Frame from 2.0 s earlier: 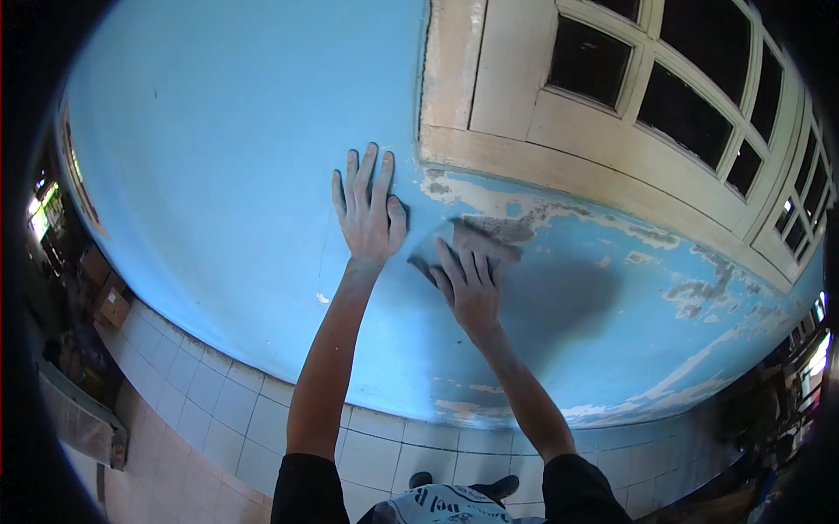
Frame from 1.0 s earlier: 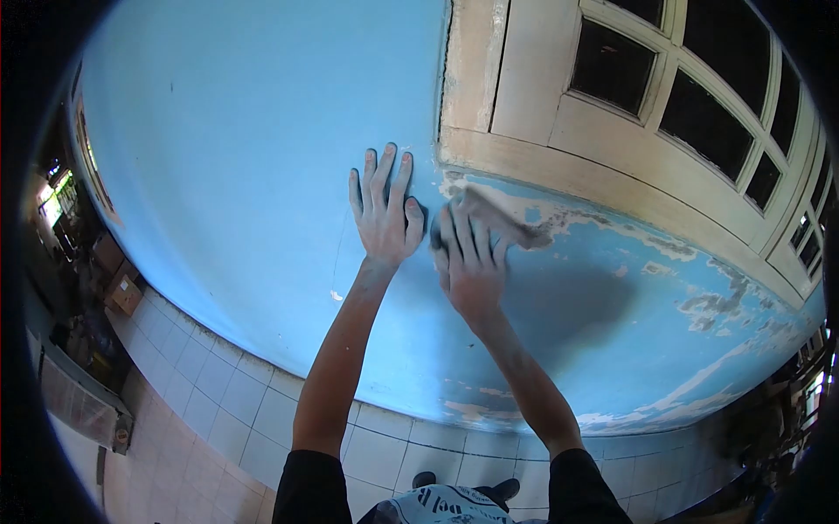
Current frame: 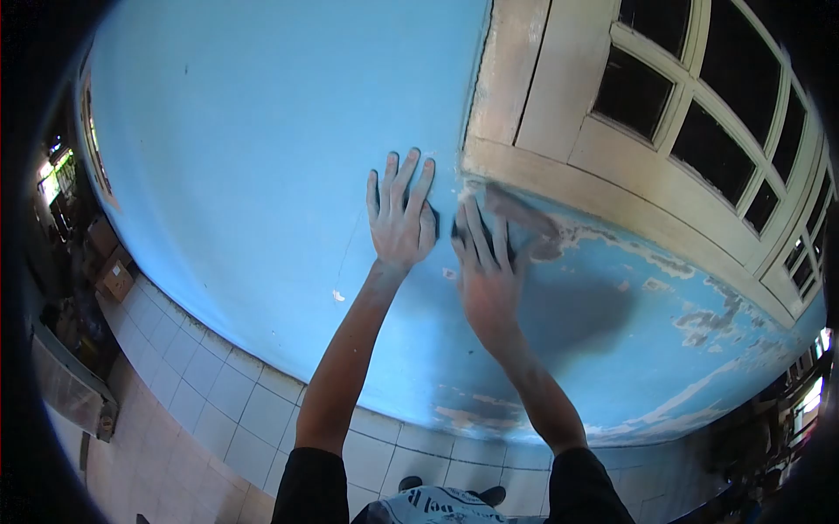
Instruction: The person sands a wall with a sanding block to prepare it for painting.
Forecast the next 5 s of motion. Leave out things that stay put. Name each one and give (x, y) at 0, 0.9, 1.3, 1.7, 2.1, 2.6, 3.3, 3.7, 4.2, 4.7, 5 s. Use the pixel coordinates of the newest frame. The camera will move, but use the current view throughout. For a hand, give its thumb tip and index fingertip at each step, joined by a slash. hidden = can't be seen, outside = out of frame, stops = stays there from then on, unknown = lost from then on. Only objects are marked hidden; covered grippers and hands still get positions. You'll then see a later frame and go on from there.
gray sanding block: (503, 225) (496, 247) (495, 274) (498, 260) (500, 259) (540, 235) (481, 281) (479, 277) (476, 279) (493, 233) (475, 248)
left hand: (422, 198)/(427, 157) (421, 202)/(430, 161) (421, 200)/(426, 161) (419, 204)/(427, 163) (421, 201)/(424, 160) (424, 203)/(423, 161) (392, 229)/(401, 193) (400, 229)/(406, 195) stops
right hand: (451, 244)/(462, 213) (453, 268)/(454, 239) (454, 285)/(466, 253) (455, 278)/(454, 253) (456, 288)/(452, 261) (502, 261)/(512, 229) (439, 291)/(451, 263) (439, 287)/(450, 265) (437, 285)/(450, 257) (448, 248)/(461, 215) (438, 261)/(448, 231)

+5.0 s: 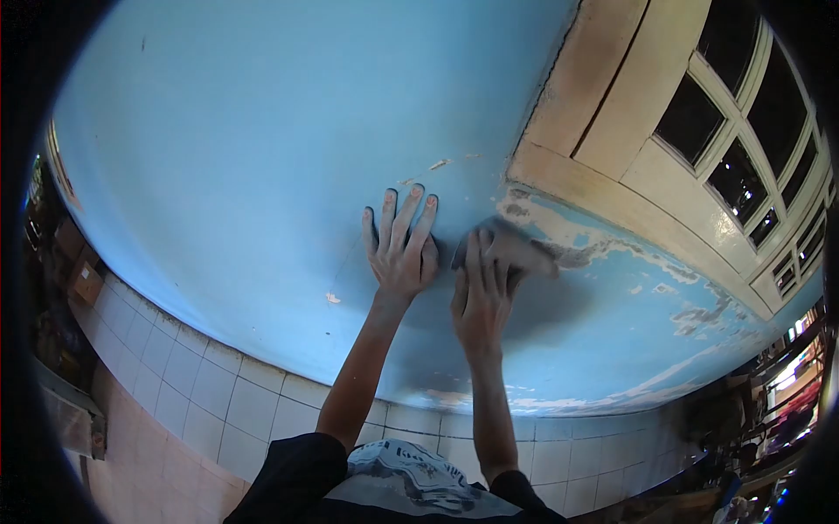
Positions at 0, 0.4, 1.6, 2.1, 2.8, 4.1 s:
gray sanding block: (503, 255) (527, 274) (485, 296) (559, 299) (589, 296) (588, 286)
left hand: (420, 236)/(430, 199) (420, 236)/(430, 197) (416, 238)/(423, 197) (416, 237)/(420, 196) (465, 265)/(481, 233) (490, 266)/(494, 229)
right hand: (462, 269)/(474, 235) (486, 286)/(495, 256) (475, 322)/(479, 287) (513, 318)/(521, 289) (545, 312)/(573, 290) (552, 300)/(562, 277)

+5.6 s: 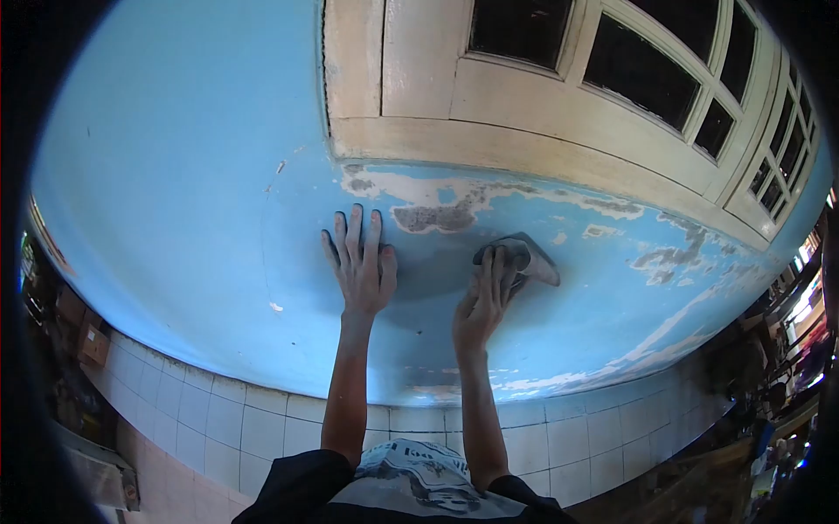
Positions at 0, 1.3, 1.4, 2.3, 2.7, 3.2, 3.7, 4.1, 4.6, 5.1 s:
gray sanding block: (515, 262) (510, 253) (505, 248) (542, 224) (541, 226) (539, 234) (493, 237) (479, 244) (506, 243) (618, 245)
left hand: (382, 248)/(372, 213) (367, 200)/(381, 172) (382, 196)/(391, 163) stops
right hand: (472, 278)/(482, 252) (484, 242)/(508, 233) (469, 243)/(493, 224) (500, 234)/(529, 203) (501, 227)/(532, 195) (502, 240)/(530, 205) (461, 253)/(467, 221) (447, 262)/(461, 222) (475, 257)/(497, 222) (589, 234)/(627, 227)

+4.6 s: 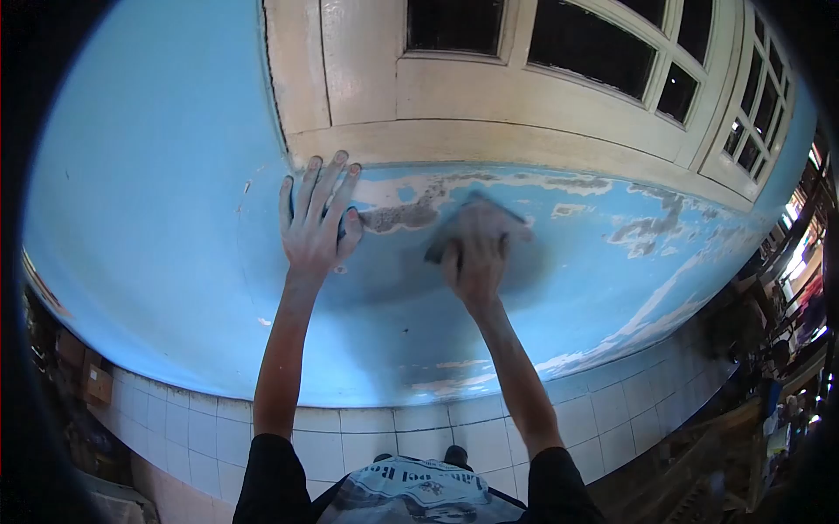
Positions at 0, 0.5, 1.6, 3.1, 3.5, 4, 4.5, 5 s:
gray sanding block: (476, 233) (590, 222) (652, 206) (569, 224) (600, 217) (608, 221) (547, 248) (554, 250)
left hand: (351, 206)/(351, 168) (351, 204)/(349, 165) (350, 209)/(341, 164) (431, 218)/(433, 179) unknown
right hand: (447, 250)/(465, 213) (558, 214)/(597, 203) (630, 201)/(660, 195) (550, 237)/(571, 203) (584, 231)/(605, 199) (585, 232)/(609, 204) (536, 258)/(551, 230) (523, 260)/(554, 236)

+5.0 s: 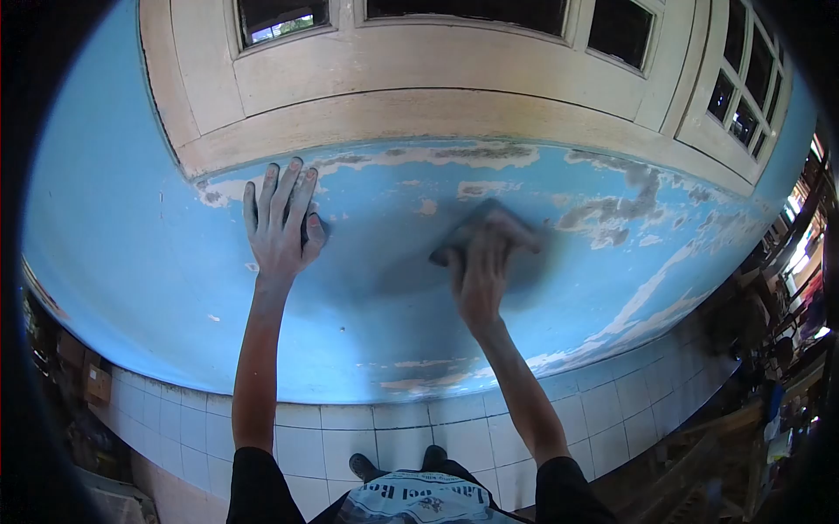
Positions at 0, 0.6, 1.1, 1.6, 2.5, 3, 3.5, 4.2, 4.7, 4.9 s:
gray sanding block: (484, 240) (492, 238) (484, 248) (483, 259) (438, 262) (433, 274) (413, 256) (350, 194) (297, 197) (301, 257)
right hand: (447, 253)/(482, 223) (454, 247)/(497, 212) (447, 256)/(484, 226) (452, 258)/(484, 230) (410, 271)/(418, 245) (404, 280)/(415, 253) (390, 267)/(396, 238) (318, 216)/(331, 177) (274, 220)/(277, 184) (280, 272)/(278, 243)

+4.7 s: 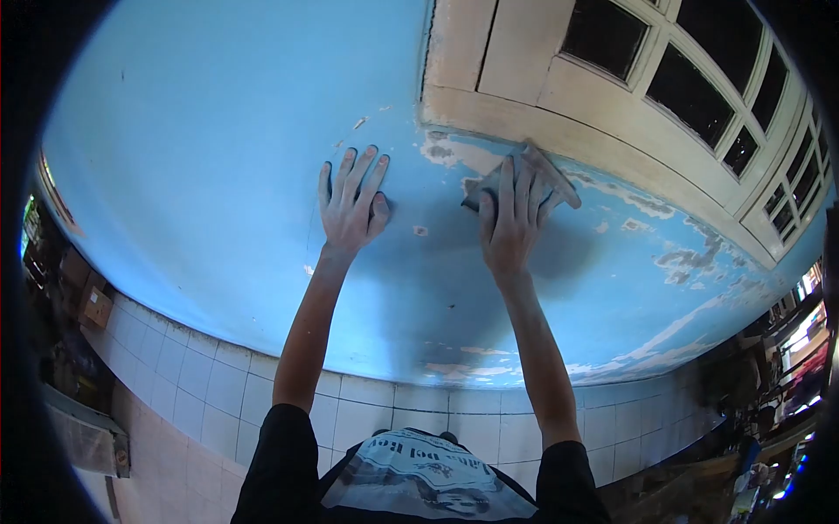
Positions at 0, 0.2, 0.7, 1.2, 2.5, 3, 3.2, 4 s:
gray sanding block: (522, 186) (473, 234) (460, 223) (458, 217) (428, 245) (403, 227) (412, 126) (389, 198)
left hand: (375, 190)/(383, 158) (377, 193)/(386, 160) (379, 197)/(387, 162) (380, 199)/(387, 162) (379, 200)/(387, 165) (323, 189)/(321, 151) (322, 193)/(327, 152) (320, 199)/(328, 156)
right hand: (483, 195)/(503, 166) (438, 242)/(453, 215) (423, 232)/(443, 203) (421, 220)/(443, 191) (406, 249)/(408, 225) (381, 231)/(380, 206) (368, 157)/(375, 122) (358, 212)/(363, 184)

